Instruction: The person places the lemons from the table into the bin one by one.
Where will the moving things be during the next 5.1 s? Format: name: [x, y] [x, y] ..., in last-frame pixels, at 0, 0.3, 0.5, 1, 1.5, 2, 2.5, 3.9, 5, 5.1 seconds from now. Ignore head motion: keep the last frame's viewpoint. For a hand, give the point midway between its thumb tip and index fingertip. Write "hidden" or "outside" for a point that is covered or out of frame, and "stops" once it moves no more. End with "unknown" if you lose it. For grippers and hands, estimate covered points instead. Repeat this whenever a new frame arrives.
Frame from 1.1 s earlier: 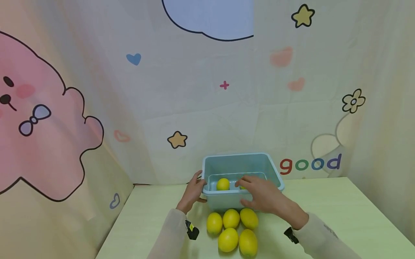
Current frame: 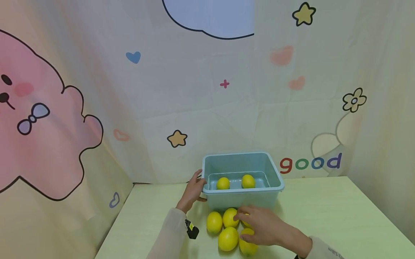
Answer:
yellow lemon: [248, 243] [248, 243] [248, 243] [247, 243] [249, 245] [250, 248] [252, 245] [255, 206] [252, 182] [251, 180]
right hand: [238, 222] [238, 228] [237, 231] [241, 238] [239, 245] [239, 248] [242, 246] [247, 205] [244, 182] [244, 180]

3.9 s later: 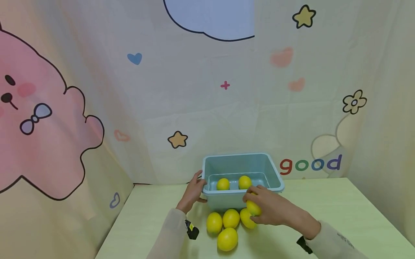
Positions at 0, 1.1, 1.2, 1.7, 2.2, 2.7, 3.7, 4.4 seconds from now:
yellow lemon: [255, 206] [252, 183] [251, 181] [250, 169] [249, 164] [249, 161] [255, 169] [257, 188]
right hand: [247, 206] [245, 183] [244, 181] [244, 172] [244, 166] [244, 165] [247, 167] [242, 164]

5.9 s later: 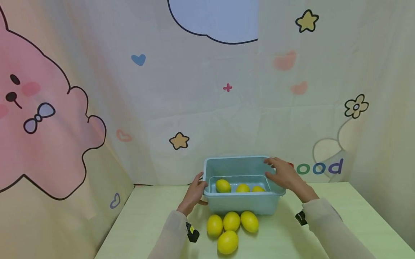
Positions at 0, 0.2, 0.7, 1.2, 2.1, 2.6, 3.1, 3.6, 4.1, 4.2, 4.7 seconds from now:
left hand: [207, 174] [207, 174] [207, 174] [207, 174] [207, 173] [205, 172] [211, 181] [221, 196] [230, 214] [232, 218] [236, 230]
right hand: [263, 165] [267, 164] [273, 166] [274, 170] stops

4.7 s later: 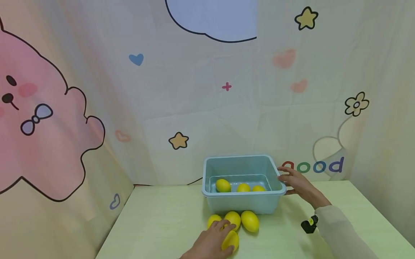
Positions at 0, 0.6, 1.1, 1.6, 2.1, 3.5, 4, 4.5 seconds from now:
yellow lemon: [228, 242] [228, 243] [228, 248] [227, 251] [227, 253] [220, 213] [219, 192] [221, 179]
left hand: [237, 230] [237, 236] [237, 243] [236, 249] [235, 249] [226, 210] [225, 189] [227, 177]

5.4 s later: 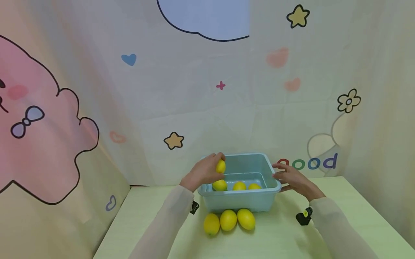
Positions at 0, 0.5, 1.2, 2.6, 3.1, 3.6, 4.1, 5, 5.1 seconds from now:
yellow lemon: [220, 167] [221, 164] [218, 167] [219, 185] stops
left hand: [226, 166] [227, 164] [225, 165] [226, 164] [223, 166] [220, 173] [217, 184] [216, 210] [216, 211]

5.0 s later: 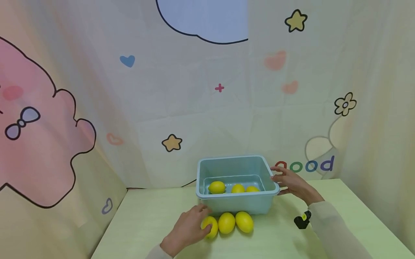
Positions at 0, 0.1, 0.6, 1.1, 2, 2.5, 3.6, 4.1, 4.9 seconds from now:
yellow lemon: [209, 227] [209, 227] [210, 227] [209, 228] [209, 233] [209, 229] [208, 203] [207, 192] [211, 177]
left hand: [214, 213] [215, 214] [218, 218] [218, 222] [217, 230] [217, 227] [216, 201] [216, 189] [220, 175]

